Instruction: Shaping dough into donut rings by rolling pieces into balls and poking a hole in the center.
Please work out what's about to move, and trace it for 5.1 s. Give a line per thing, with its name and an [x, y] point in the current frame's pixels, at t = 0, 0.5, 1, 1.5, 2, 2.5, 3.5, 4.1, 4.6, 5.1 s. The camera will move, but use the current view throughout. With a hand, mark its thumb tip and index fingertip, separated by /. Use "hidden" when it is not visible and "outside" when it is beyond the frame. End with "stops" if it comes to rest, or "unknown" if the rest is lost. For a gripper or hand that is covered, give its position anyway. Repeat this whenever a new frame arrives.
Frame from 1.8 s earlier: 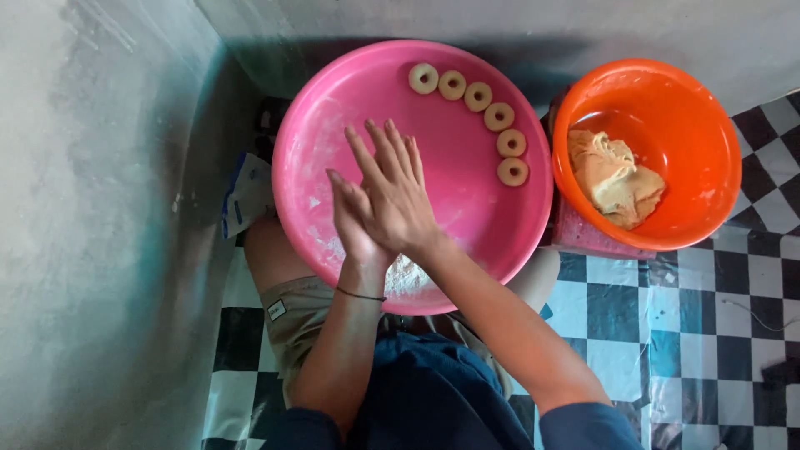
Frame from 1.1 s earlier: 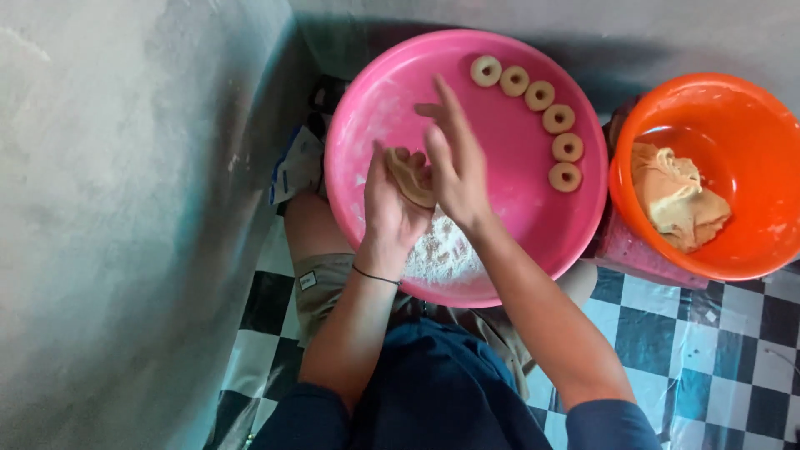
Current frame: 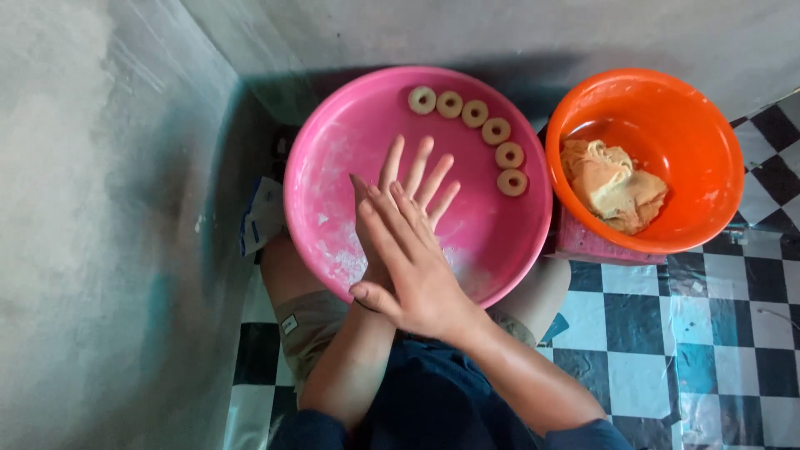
palm-sized piece of dough: [420, 219] [431, 215] [440, 245] [424, 241] hidden hidden [454, 229] [437, 221] [444, 210] [430, 218]
left hand: [356, 179]/[397, 139] [403, 195]/[441, 172] [426, 197]/[446, 200] [399, 184]/[425, 192] [390, 197]/[427, 168] [402, 202]/[438, 186] [483, 237]/[478, 191] [451, 237]/[454, 200] [434, 220]/[438, 201] [405, 208]/[401, 189]
right hand: [348, 292]/[361, 203] [429, 155]/[446, 108] [494, 169]/[463, 149] [508, 180]/[481, 175] [360, 265]/[354, 199] [422, 205]/[419, 162] [506, 177]/[475, 153] [444, 224]/[448, 203] [465, 211]/[468, 191] [457, 247]/[462, 224]

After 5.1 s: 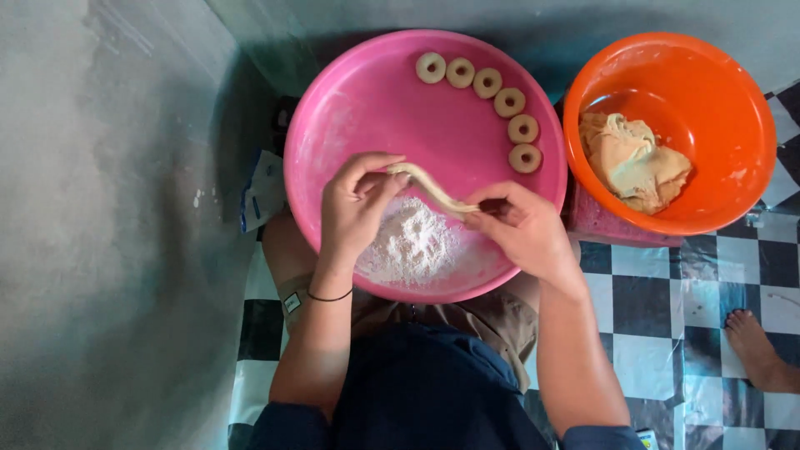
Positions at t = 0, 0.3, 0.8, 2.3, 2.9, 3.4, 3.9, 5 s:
palm-sized piece of dough: [435, 190] [464, 165] [452, 187] [460, 207] [474, 208] [471, 222] hidden hidden
left hand: [409, 179]/[406, 158] [481, 213]/[481, 183] [469, 196]/[460, 167] [455, 204]/[465, 186] [471, 234]/[474, 181] [486, 224]/[503, 220] [445, 189]/[441, 219] [467, 211]/[462, 239]
right hand: [463, 222]/[469, 198] [472, 190]/[485, 159] [473, 203]/[467, 181] [457, 213]/[459, 190] [476, 215]/[481, 188] [483, 241]/[478, 212] [686, 162]/[694, 142] [620, 192]/[625, 162]

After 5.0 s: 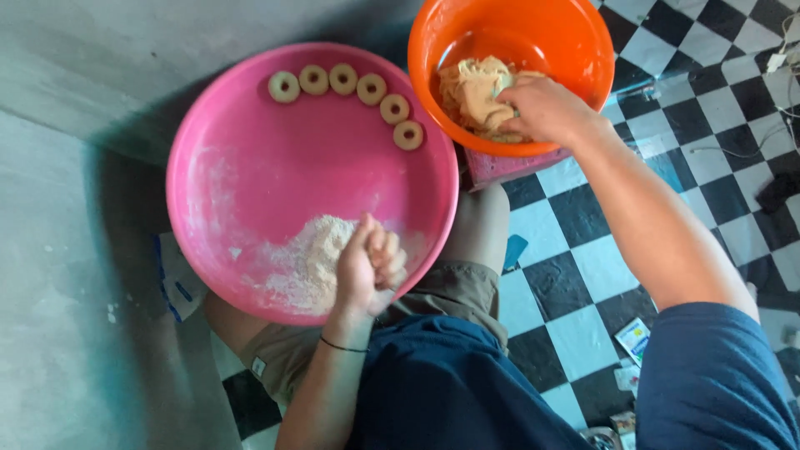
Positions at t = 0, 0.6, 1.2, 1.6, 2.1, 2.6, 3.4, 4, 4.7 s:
palm-sized piece of dough: hidden [371, 221] [355, 197] [341, 210] [315, 244] hidden hidden [304, 231] hidden
left hand: [365, 219]/[369, 250] [377, 214]/[382, 189] [363, 193]/[358, 153] [312, 190]/[335, 151] [272, 197]/[310, 215] [268, 219]/[287, 181] [294, 204]/[313, 179] [272, 193]/[304, 193] [332, 203]/[336, 177]
right hand: [510, 130]/[503, 100] [501, 85]/[486, 49] [383, 203]/[377, 194] [503, 133]/[501, 97] [393, 176]/[378, 171] [234, 256]/[214, 192] [282, 183]/[274, 144] [273, 209]/[255, 169] [300, 214]/[286, 156]

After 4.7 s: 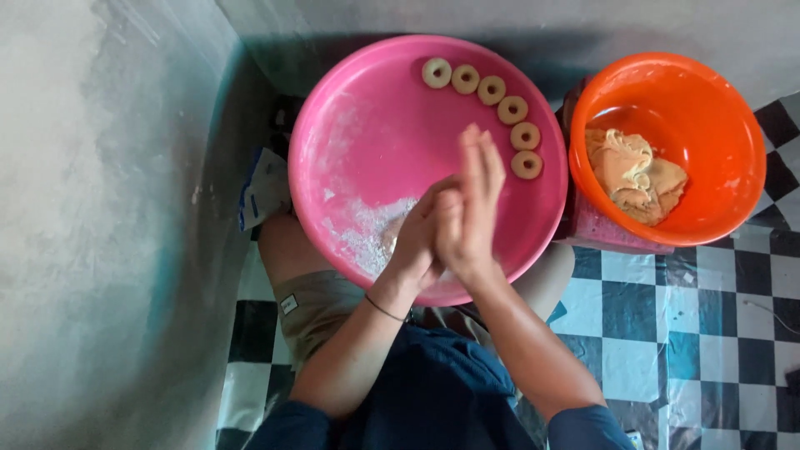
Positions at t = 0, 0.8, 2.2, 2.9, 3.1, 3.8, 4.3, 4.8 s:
palm-sized piece of dough: hidden [462, 214] [460, 181] [470, 183] [460, 187] [476, 182] [458, 191] [456, 202]
left hand: [446, 194]/[457, 173] [461, 202]/[479, 170] [428, 189]/[421, 171] [460, 211]/[452, 175] [463, 201]/[458, 179] [422, 191]/[430, 174] [459, 193]/[460, 172] [460, 205]/[458, 185]
right hand: [446, 189]/[460, 135] [493, 171]/[511, 120] [499, 205]/[508, 189] [470, 209]/[469, 183] [481, 203]/[481, 177] [523, 178]/[524, 161] [450, 208]/[460, 169] [453, 211]/[461, 178]

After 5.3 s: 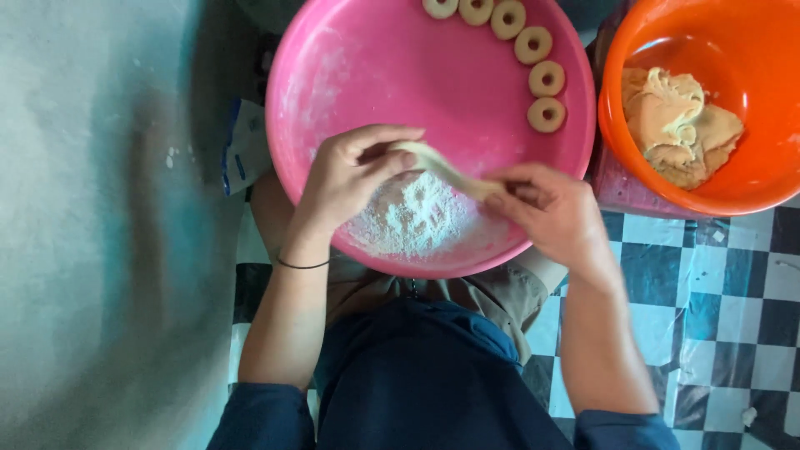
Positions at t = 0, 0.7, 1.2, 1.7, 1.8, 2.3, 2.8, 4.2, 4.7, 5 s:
palm-sized piece of dough: [448, 172] [473, 177] [466, 184] [481, 173] [472, 174] [491, 128] [476, 160] [472, 157] [468, 160] [460, 161]
left hand: [414, 163]/[423, 137] [472, 196]/[486, 150] [471, 196]/[472, 164] [449, 179]/[453, 154] [440, 174]/[443, 147] [430, 163]/[439, 145] [480, 165]/[479, 139] [438, 162]/[442, 136] [443, 170]/[443, 137] [457, 163]/[457, 146]
right hand: [503, 187]/[503, 165] [460, 201]/[481, 159] [480, 194]/[482, 167] [509, 181]/[510, 157] [506, 180]/[508, 149] [539, 110]/[543, 90] [464, 187]/[490, 128] [497, 177]/[502, 154] [496, 144]/[513, 133] [449, 188]/[481, 139]

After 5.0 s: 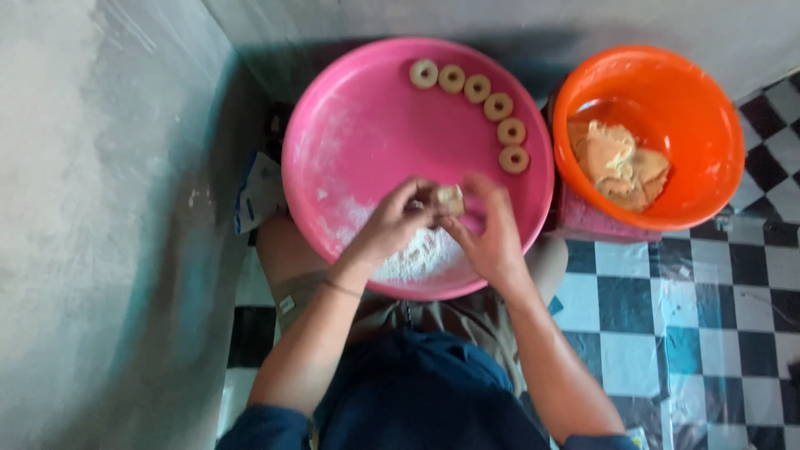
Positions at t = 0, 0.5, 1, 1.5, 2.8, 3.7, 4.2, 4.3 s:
palm-sized piece of dough: [448, 200] [440, 218] [451, 205] [465, 191] [454, 190] [477, 180] [432, 209] hidden
left hand: [445, 200]/[445, 188] [445, 213]/[450, 212] [429, 213]/[435, 207] [437, 193]/[446, 187] [410, 189]/[417, 175] [441, 176]/[470, 163] [436, 183]/[449, 166] [448, 205]/[473, 201]
right hand: [439, 222]/[464, 182] [457, 224]/[459, 198] [472, 217]/[479, 195] [480, 185]/[490, 181] [487, 204]/[492, 186] [485, 193]/[497, 184] [453, 208]/[453, 176] [436, 197]/[439, 152]

